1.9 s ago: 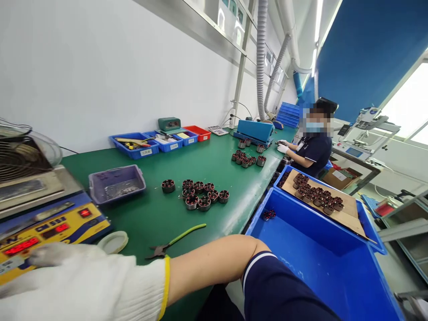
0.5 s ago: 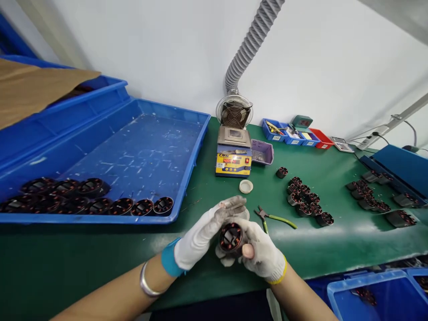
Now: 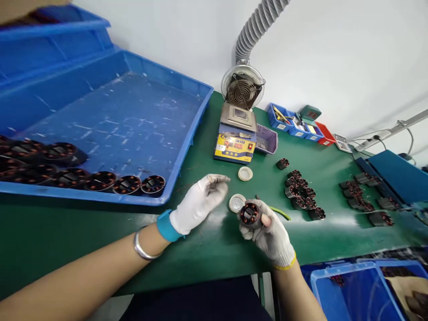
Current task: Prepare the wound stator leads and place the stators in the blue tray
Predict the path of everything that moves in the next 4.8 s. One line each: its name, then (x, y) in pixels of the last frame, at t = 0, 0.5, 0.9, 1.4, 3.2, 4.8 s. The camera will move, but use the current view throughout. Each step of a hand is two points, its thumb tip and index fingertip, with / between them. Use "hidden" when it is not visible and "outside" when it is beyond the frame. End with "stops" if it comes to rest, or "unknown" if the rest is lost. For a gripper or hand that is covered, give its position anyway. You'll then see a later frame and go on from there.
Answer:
dark copper-wound stator: (250, 215) (254, 209) (249, 211) (256, 209) (259, 123) (88, 162)
left hand: (229, 186)/(229, 180) (241, 205)/(247, 182) (244, 207)/(244, 177) (241, 208)/(244, 179) (239, 187)/(230, 162) (221, 220)/(222, 200)
right hand: (262, 215)/(248, 205) (253, 201)/(252, 203) (245, 201)/(248, 205) (250, 213)/(255, 196) (261, 107)/(255, 115) (285, 197)/(286, 185)

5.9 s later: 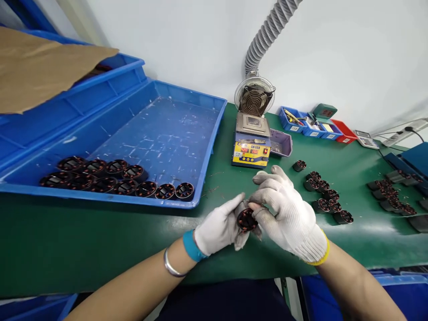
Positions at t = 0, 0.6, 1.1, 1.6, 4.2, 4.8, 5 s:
dark copper-wound stator: (246, 219) (246, 212) (235, 195) (243, 226) (249, 219) (274, 219) (273, 218)
left hand: (241, 192)/(250, 212) (250, 215)/(245, 194) (228, 186)/(234, 195) (246, 196)/(253, 217) (240, 212)/(245, 196) (263, 226)/(251, 185) (257, 215)/(256, 186)
right hand: (254, 203)/(249, 206) (263, 197)/(265, 204) (247, 217)/(246, 210) (250, 215)/(249, 222) (238, 229)/(247, 201) (268, 230)/(270, 207) (269, 226)/(270, 205)

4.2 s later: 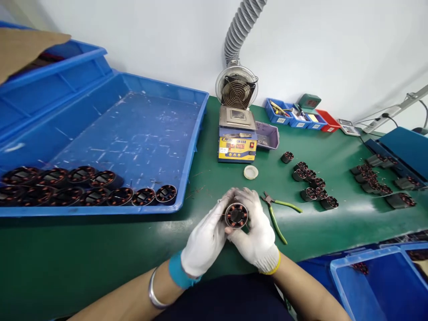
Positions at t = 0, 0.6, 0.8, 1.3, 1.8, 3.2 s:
dark copper-wound stator: (236, 216) (264, 213) (263, 211) (264, 208) (266, 208) (246, 96)
left hand: (226, 210)/(231, 193) (253, 221)/(239, 181) (247, 211)/(245, 181) (244, 208)/(250, 183) (244, 208)/(252, 182) (247, 200)/(241, 178)
right hand: (225, 228)/(234, 198) (258, 225)/(259, 201) (259, 220)/(260, 199) (259, 215)/(261, 198) (268, 216)/(260, 200) (238, 99)/(248, 100)

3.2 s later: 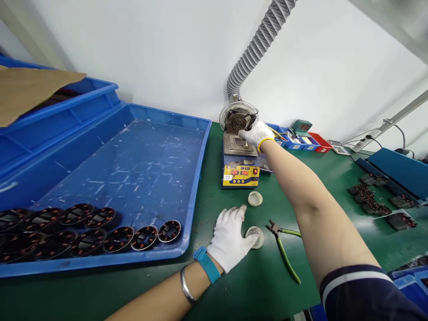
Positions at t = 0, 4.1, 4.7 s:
dark copper-wound stator: (248, 128) (130, 214) (130, 214)
left hand: (254, 232)/(246, 208) (227, 228)/(239, 235) (219, 239)/(225, 238)
right hand: (241, 131)/(250, 131) (247, 252)/(239, 245) (238, 252)/(240, 239)

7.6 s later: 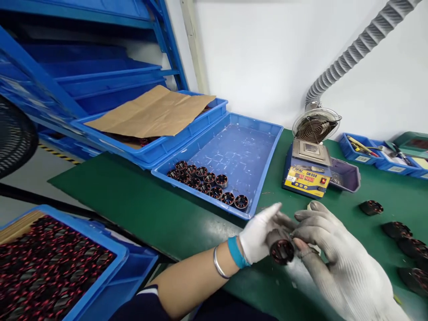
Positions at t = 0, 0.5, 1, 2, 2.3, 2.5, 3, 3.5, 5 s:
dark copper-wound stator: (280, 247) (292, 253) (294, 234) (333, 264) (326, 259) (324, 259) (328, 254) (337, 145) (310, 178)
left hand: (280, 207)/(288, 226) (294, 220)/(307, 251) (299, 238)/(288, 207) (311, 250)/(318, 222) (311, 254)/(317, 219) (311, 256)/(318, 219) (313, 253)/(318, 220) (322, 249)/(310, 218) (314, 207)/(299, 181)
right hand: (302, 238)/(296, 238) (309, 245)/(305, 241) unknown

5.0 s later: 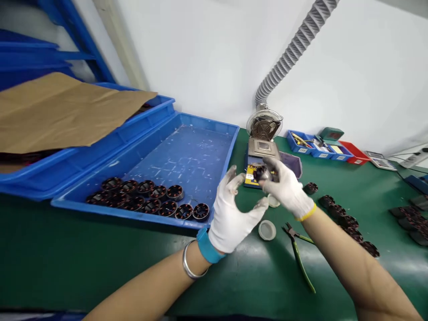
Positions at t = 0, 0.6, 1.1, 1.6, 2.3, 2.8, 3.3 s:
dark copper-wound stator: (263, 174) (224, 182) (206, 191) (188, 200) stops
dark copper-wound stator: (310, 188) (310, 188) (310, 188) (312, 193) (262, 248) hidden hidden
left hand: (264, 202)/(249, 179) (228, 186)/(223, 185) unknown
right hand: (261, 179)/(264, 159) (262, 214)/(266, 187) (335, 232)/(341, 213) (311, 194)/(312, 182) (266, 269)/(267, 230) (277, 229)/(274, 231) (272, 235)/(272, 241)

